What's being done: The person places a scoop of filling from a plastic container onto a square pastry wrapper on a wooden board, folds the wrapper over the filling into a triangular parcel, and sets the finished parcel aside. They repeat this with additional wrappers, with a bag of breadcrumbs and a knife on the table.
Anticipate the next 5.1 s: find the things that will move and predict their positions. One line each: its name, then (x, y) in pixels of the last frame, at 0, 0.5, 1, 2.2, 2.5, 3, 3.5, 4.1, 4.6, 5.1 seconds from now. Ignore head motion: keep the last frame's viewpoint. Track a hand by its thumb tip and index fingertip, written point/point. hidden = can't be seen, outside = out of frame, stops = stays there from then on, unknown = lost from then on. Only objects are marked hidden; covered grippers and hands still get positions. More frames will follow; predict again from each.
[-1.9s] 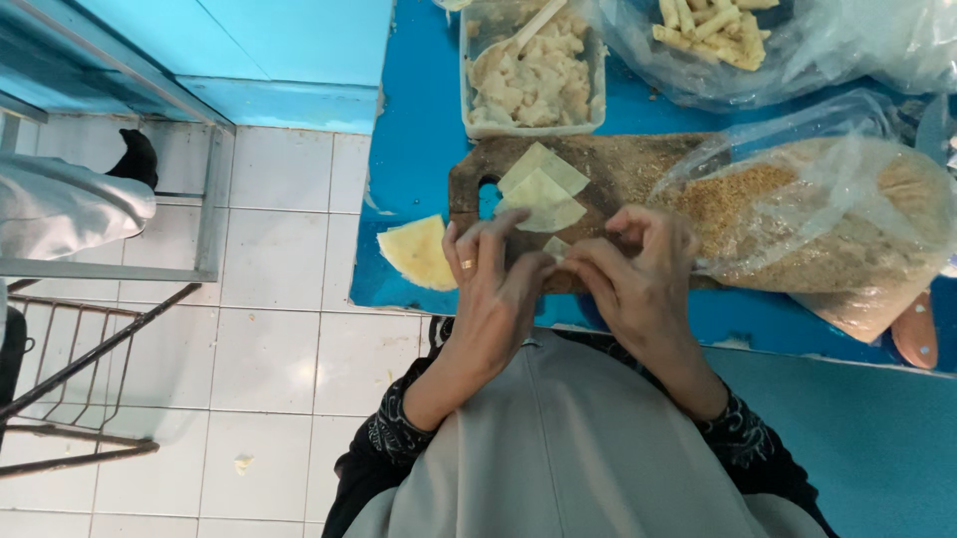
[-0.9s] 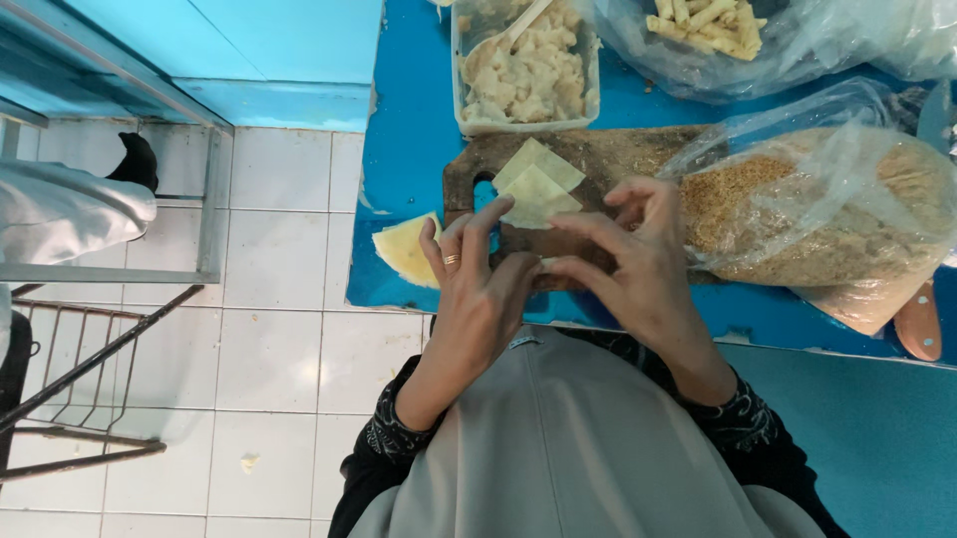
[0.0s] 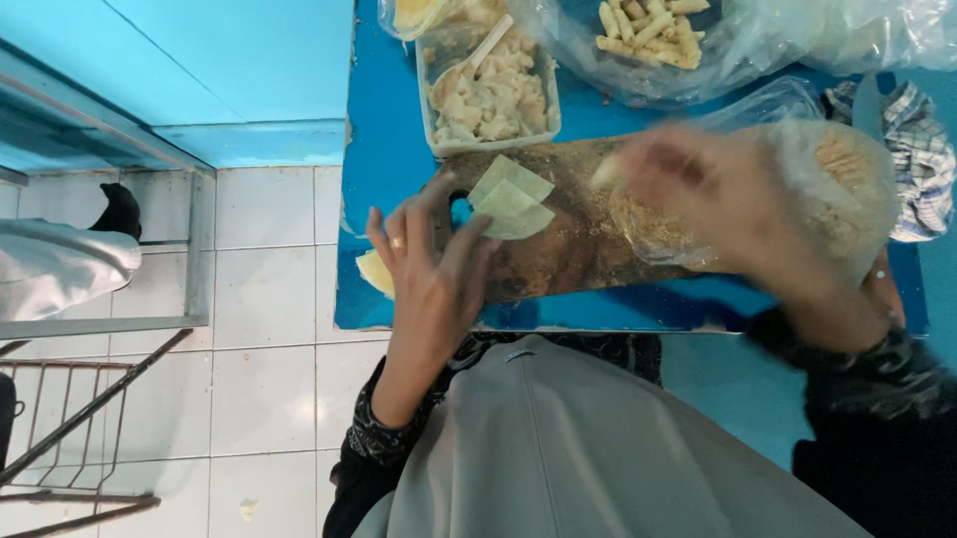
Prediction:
left hand: (490, 246)/(484, 222) (482, 222)/(467, 223) (482, 226)/(467, 229) (500, 236)/(491, 221) (503, 238)/(504, 226) (505, 231)/(501, 215) (507, 233)/(501, 217) (502, 239)/(503, 226) (504, 215)/(500, 207) (493, 212)/(494, 208)
right hand: (633, 178)/(619, 165) (685, 222)/(664, 190) (628, 212)/(638, 188) (553, 221)/(565, 204) (553, 219)/(562, 209) (557, 213)/(568, 200) (558, 227)/(567, 196) (539, 238)/(540, 201) (521, 207)/(523, 187) (538, 218)/(536, 203)

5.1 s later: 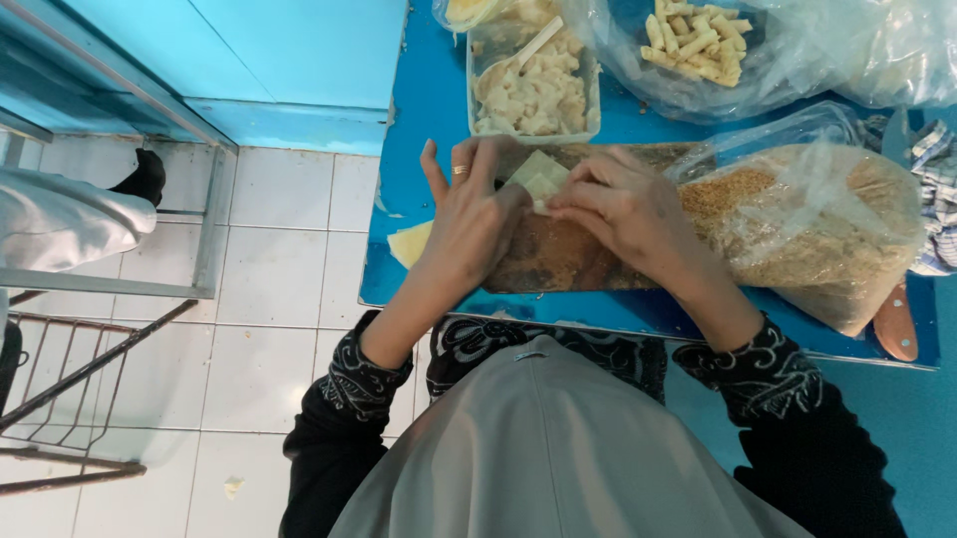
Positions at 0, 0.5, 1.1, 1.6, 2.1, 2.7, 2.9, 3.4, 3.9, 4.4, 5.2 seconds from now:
pale pastry wrapper: (541, 193) (543, 189) (537, 180) (531, 177) (519, 161) (513, 171) (527, 146) (554, 202) hidden hidden hidden
pale pastry wrapper: (538, 166) (538, 166) (538, 166) (538, 166) (538, 166) (538, 166) (538, 166) (538, 166) (538, 166) (538, 166) (559, 184)
left hand: (516, 208)/(518, 205) (527, 203)/(516, 196) (518, 196)/(516, 191) (519, 197)/(518, 183) (496, 183)/(500, 161) (488, 190)/(491, 169) (500, 190)/(495, 152) (547, 220)/(536, 195) (499, 192)/(480, 182) (491, 188)/(476, 176) (527, 184)/(517, 175)
right hand: (560, 218)/(560, 204) (553, 193)/(553, 183) (545, 196)/(543, 177) (543, 187)/(541, 182) (532, 172)/(534, 167) (525, 187)/(527, 166) (535, 159)/(543, 143) (563, 222)/(548, 218) (700, 141)/(695, 121) (671, 222)/(677, 207) (569, 180)/(580, 169)

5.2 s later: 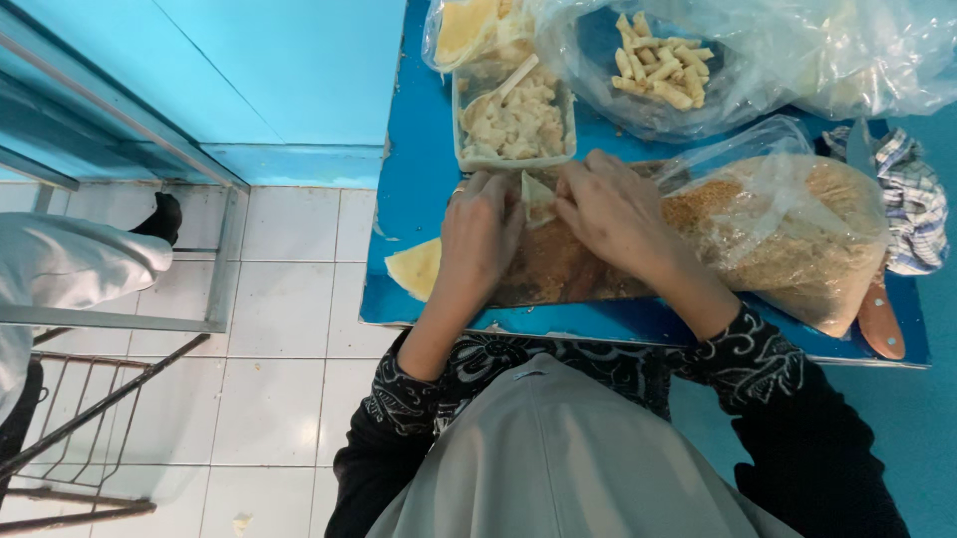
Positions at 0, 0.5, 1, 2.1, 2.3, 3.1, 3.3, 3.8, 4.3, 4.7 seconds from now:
pale pastry wrapper: (537, 200) (533, 198) (526, 189) (527, 186) (525, 188) (526, 196) (525, 194) (524, 197) (517, 195) (534, 221)
left hand: (519, 206)/(509, 198) (523, 204)/(516, 179) (509, 221)/(509, 209) (509, 200)/(505, 191) (511, 200)/(507, 193) (518, 212)/(515, 209) (518, 207)/(515, 202) (460, 195)/(452, 164) (486, 204)/(480, 173) (518, 227)/(512, 207)
right hand: (559, 201)/(569, 190) (555, 194)/(561, 182) (544, 216)/(536, 203) (542, 200)/(540, 188) (535, 197)/(547, 191) (537, 208)/(539, 203) (544, 209)/(542, 197) (532, 182)/(544, 170) (534, 199)/(532, 184) (540, 219)/(531, 225)

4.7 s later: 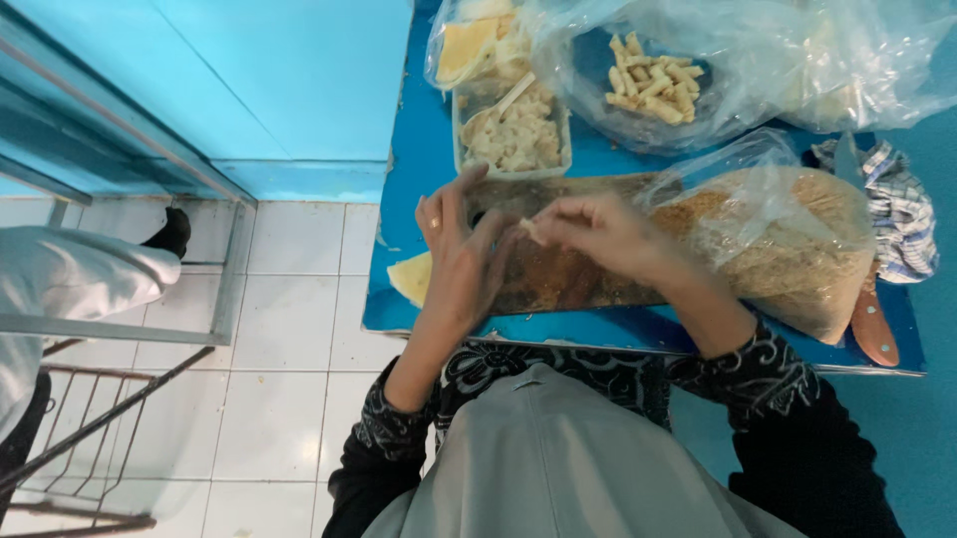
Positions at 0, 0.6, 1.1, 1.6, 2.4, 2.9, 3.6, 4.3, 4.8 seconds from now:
stack of yellow pastry wrappers: (411, 278) (436, 283) (449, 273) (603, 232) (543, 254) (551, 249) (549, 263) (461, 272) (528, 286)
left hand: (518, 237)/(511, 218) (433, 278)/(419, 245) (453, 280)/(442, 237) (415, 268)/(406, 250) (531, 263)/(539, 249) (563, 274)/(550, 271) (552, 281)/(542, 278) (437, 276)/(439, 269) (518, 288)/(515, 279)
right hand: (539, 230)/(531, 236) (688, 106)/(688, 41) (451, 295)/(443, 214) (605, 231)/(615, 182) (572, 258)/(587, 220) (575, 276)/(575, 268) (571, 291)/(575, 281) (539, 277)/(543, 244) (553, 281)/(550, 270)

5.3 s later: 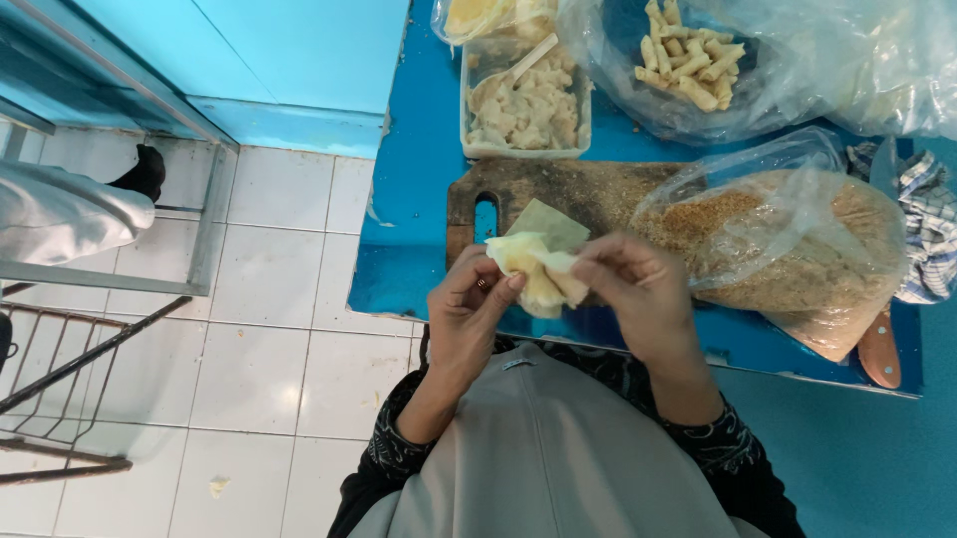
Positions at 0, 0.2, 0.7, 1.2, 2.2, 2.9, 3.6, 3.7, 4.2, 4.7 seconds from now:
stack of yellow pastry wrappers: (528, 269) (495, 261) (443, 254) (448, 255) (431, 248) (413, 244) stops
pale pastry wrapper: (565, 275) (599, 239) (544, 243) (542, 247) (545, 235) stops
left hand: (522, 278)/(521, 266) (483, 268)/(480, 249) (432, 261)/(414, 224) (438, 262)/(418, 228) (420, 247)/(403, 222) (556, 293)/(545, 269) (556, 290)/(551, 266) (559, 289)/(551, 264) (555, 289)/(549, 263) (557, 295)/(542, 266)
right hand: (579, 266)/(576, 260) (636, 227)/(633, 221) (563, 280)/(557, 268) (564, 288)/(549, 250) (571, 294)/(567, 280) (640, 193)/(597, 151) (591, 131)/(595, 142) (593, 122)/(592, 133) (589, 128)/(589, 134) (594, 140)/(593, 146)

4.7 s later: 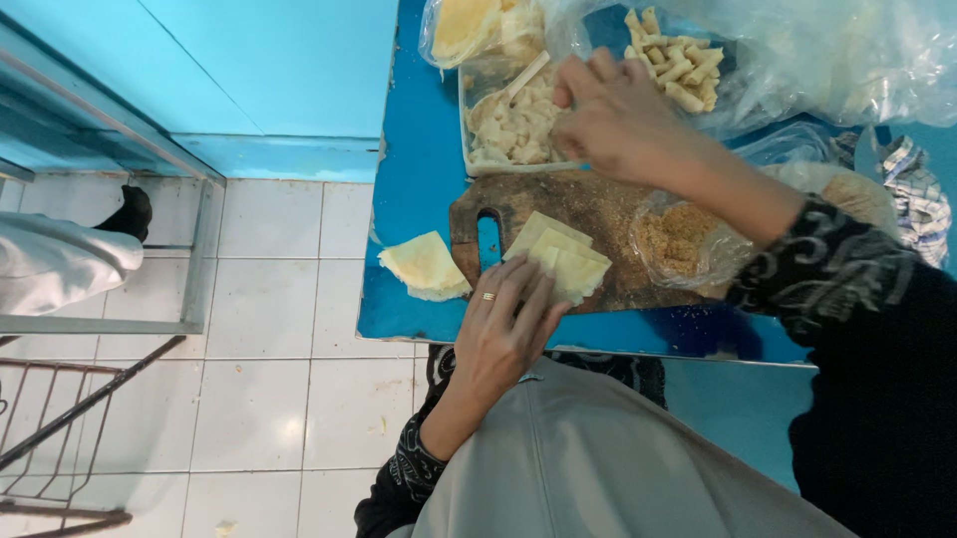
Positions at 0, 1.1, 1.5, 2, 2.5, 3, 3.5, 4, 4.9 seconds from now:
left hand: (563, 303)/(545, 276) (549, 294)/(537, 276) (543, 296)/(534, 279) (513, 299)/(501, 279) (509, 305)/(504, 294) (518, 307)/(513, 296) (535, 307)/(533, 297) (547, 295)/(545, 284) (541, 293)/(535, 282)
right hand: (583, 149)/(583, 155) (608, 151)/(557, 140) (611, 195)/(578, 193) (686, 256)/(666, 215) (659, 243)/(669, 222) (560, 302)/(550, 276) (593, 286)/(593, 269) (582, 283)/(590, 265) (556, 283)/(563, 275)

